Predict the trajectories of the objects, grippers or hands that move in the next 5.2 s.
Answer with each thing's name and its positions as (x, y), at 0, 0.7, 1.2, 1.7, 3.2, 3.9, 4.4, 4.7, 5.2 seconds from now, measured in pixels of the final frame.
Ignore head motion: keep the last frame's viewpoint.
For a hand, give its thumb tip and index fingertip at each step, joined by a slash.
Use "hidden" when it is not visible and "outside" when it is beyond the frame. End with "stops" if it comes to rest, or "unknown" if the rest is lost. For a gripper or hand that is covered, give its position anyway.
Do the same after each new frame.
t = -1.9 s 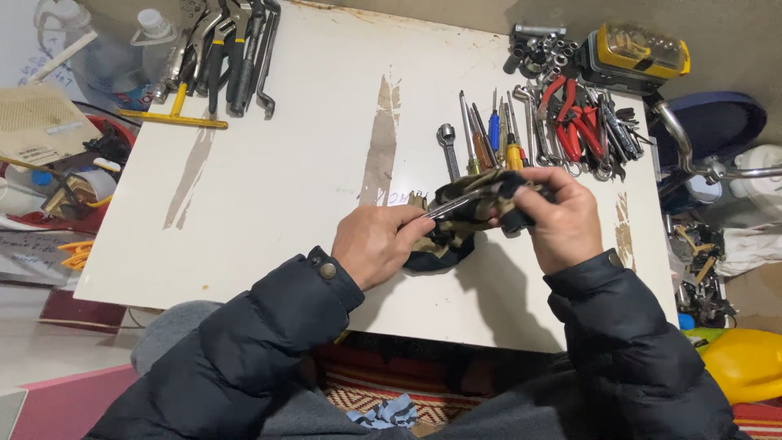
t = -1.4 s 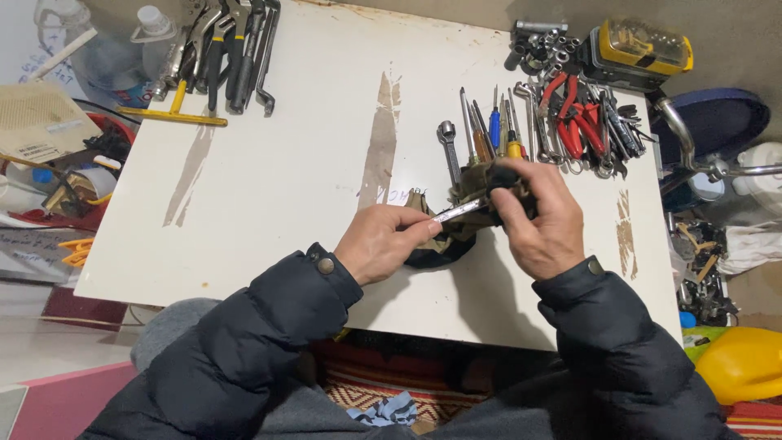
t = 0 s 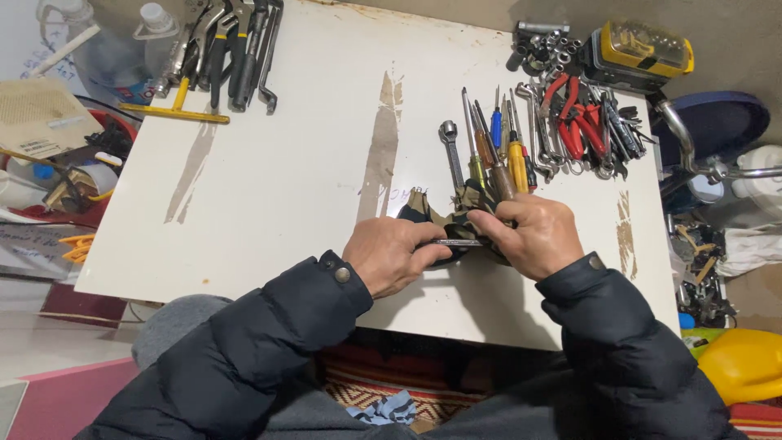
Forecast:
offset ring wrench: (442, 242) (445, 242) (451, 230) (451, 227) (447, 227) (450, 228) (448, 224) (451, 230) (448, 235)
camouflage cloth: (464, 225) (461, 227) (476, 233) (479, 213) (467, 207) (471, 207) (469, 206) (476, 211) (468, 219)
left hand: (446, 249)/(444, 240) (440, 244)/(436, 239) (444, 227)/(445, 240) (446, 228)/(444, 256) (444, 229)/(444, 249) (446, 229)/(446, 240) (446, 225)/(443, 236) (450, 232)/(448, 237) (447, 237)/(440, 242)
right hand: (477, 212)/(507, 233) (471, 212)/(506, 243) (543, 153)/(505, 187) (503, 195)/(502, 174) (500, 180)/(501, 171) (522, 175)/(513, 168) (502, 178)/(508, 164) (524, 167)/(512, 170) (487, 191)/(495, 193)

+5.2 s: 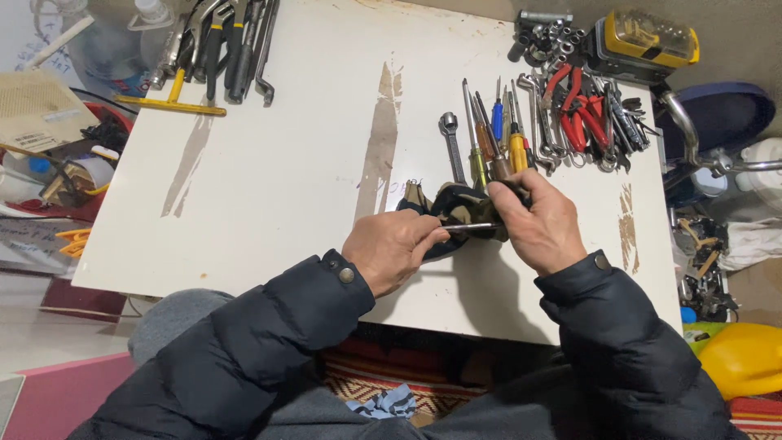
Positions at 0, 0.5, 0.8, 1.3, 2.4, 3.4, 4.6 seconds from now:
offset ring wrench: (446, 229) (447, 212) (447, 216) (443, 214) (442, 216) (453, 224) (451, 212)
camouflage cloth: (467, 213) (481, 200) (477, 194) (473, 201) (474, 206) (481, 198) (475, 210)
left hand: (445, 231)/(439, 235) (445, 215)/(446, 223) (441, 218)/(442, 228) (441, 215)/(441, 226) (442, 218)/(432, 232) (449, 226)/(452, 250) (444, 208)/(454, 217)
right hand: (487, 184)/(494, 186) (567, 151)/(557, 154) (529, 166)/(534, 151) (513, 175)/(520, 164) (515, 182)/(518, 171) (518, 174)/(527, 166) (531, 164)/(531, 160)

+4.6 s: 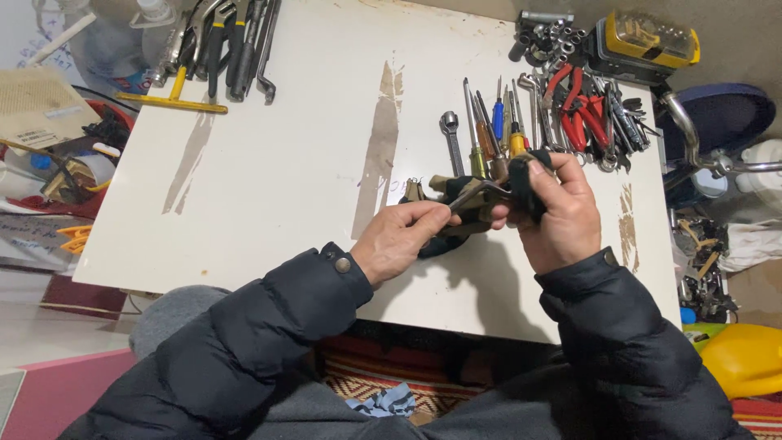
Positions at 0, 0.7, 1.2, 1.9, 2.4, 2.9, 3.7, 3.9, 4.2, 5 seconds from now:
offset ring wrench: (452, 209) (446, 207) (447, 211) (409, 187) (413, 193) (417, 204) (441, 199) (443, 200) (440, 199) (448, 205)
camouflage cloth: (477, 208) (465, 204) (465, 205) (450, 213) (453, 215) (458, 215) (467, 203) (465, 203) (466, 200) (472, 224)
left hand: (445, 205)/(455, 215) (442, 202)/(449, 215) (444, 209)/(450, 222) (445, 191)/(441, 201) (444, 212)/(449, 196) (448, 222)/(443, 213) (446, 195)/(447, 215) (443, 199)/(444, 221) stops
right hand: (532, 161)/(532, 158) (487, 203)/(489, 180) (475, 211)/(485, 187) (445, 228)/(458, 177) (477, 207)/(481, 198) (503, 183)/(501, 164) (501, 188)/(515, 172) (485, 193)/(482, 175) (474, 199)/(497, 161) (501, 180)/(497, 170)

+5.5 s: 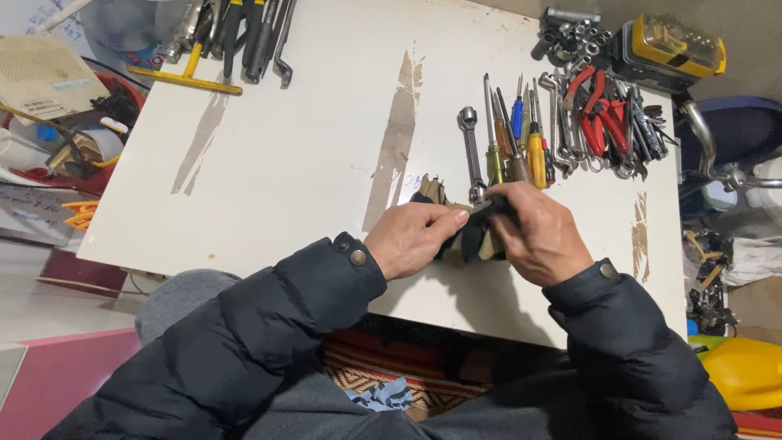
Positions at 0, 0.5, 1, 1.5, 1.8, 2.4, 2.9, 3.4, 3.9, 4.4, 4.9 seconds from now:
offset ring wrench: (464, 213) (471, 219) (472, 223) (469, 222) (473, 222) (472, 219) (472, 217) (460, 208) (443, 189) (456, 211) (462, 214)
camouflage cloth: (479, 232) (481, 246) (486, 251) (468, 244) (486, 251) (476, 244) (494, 248) (493, 231) (483, 221) (474, 235) (476, 242)
left hand: (460, 209)/(454, 237) (467, 214)/(467, 233) (468, 222)/(464, 237) (463, 223)/(462, 234) (467, 221)/(465, 233) (467, 220)/(466, 231) (470, 215)/(471, 224) (458, 210)/(461, 215) (441, 196)/(445, 190) (455, 215)/(459, 207) (464, 218)/(464, 208)
right hand: (494, 214)/(488, 195) (502, 228)/(492, 213) (497, 233)/(484, 222) (493, 233)/(489, 213) (494, 230)/(483, 219) (493, 228)/(488, 208) (503, 209)/(490, 203) (539, 166)/(522, 181) (525, 174)/(525, 170) (488, 191)/(496, 190) (508, 183)/(509, 228)

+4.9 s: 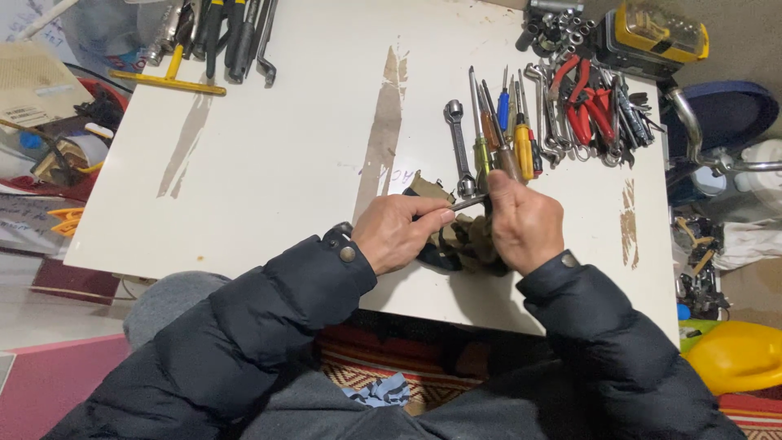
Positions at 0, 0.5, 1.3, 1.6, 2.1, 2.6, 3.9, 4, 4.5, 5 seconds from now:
offset ring wrench: (450, 208) (445, 202) (440, 194) (441, 207) (415, 198) (437, 222) (376, 152) (381, 155) (393, 171) (399, 185)
camouflage cloth: (466, 235) (468, 233) (457, 226) (459, 232) (487, 229) (481, 217) (453, 210) (446, 214) (445, 232) (472, 237)
left hand: (451, 211)/(452, 202) (443, 203)/(446, 194) (439, 196)/(444, 191) (441, 207)/(447, 199) (454, 209)/(445, 206) (491, 242)/(477, 218) (413, 147)/(400, 156) (423, 147)/(413, 151) (433, 179)/(425, 177) (432, 191)/(428, 189)
right hand: (495, 175)/(498, 220) (497, 163)/(501, 198) (490, 180)/(484, 157) (478, 187)/(489, 201) (573, 141)/(516, 189) (534, 149)/(487, 172) (502, 214)/(507, 212) (488, 225)/(492, 222) (450, 256)/(460, 247) (532, 172)/(477, 206)

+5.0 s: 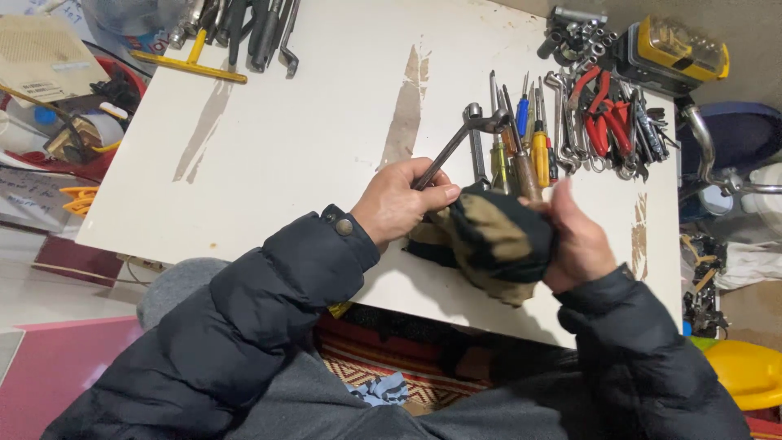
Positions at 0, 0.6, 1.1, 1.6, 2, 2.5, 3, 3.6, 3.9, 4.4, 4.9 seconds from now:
offset ring wrench: (422, 183) (430, 190) (427, 192) (429, 192) (435, 202) (423, 188) (449, 170) (437, 221) (458, 207) stops
camouflage cloth: (492, 240) (478, 245) (475, 230) (474, 229) (467, 255) (466, 242) (503, 218) (490, 254) (503, 266) (499, 253) (509, 255)
left hand: (454, 191)/(450, 189) (467, 195)/(462, 193) (457, 200)/(450, 200) (466, 220)/(459, 199) (474, 235)/(470, 208) (461, 200)/(450, 185) (453, 165)/(450, 195) (474, 212)/(461, 231) (471, 214)/(443, 221) (465, 217)/(432, 214) (466, 209)/(431, 213)
right hand: (559, 178)/(499, 209) (496, 211)/(472, 206) (520, 217)/(510, 209) (528, 207)/(523, 200) (469, 231)/(465, 219) (479, 252)/(487, 220) (551, 178)/(538, 167) (480, 238)/(490, 192) (496, 233)/(502, 220) (528, 225)/(526, 208) (529, 192)/(529, 208)

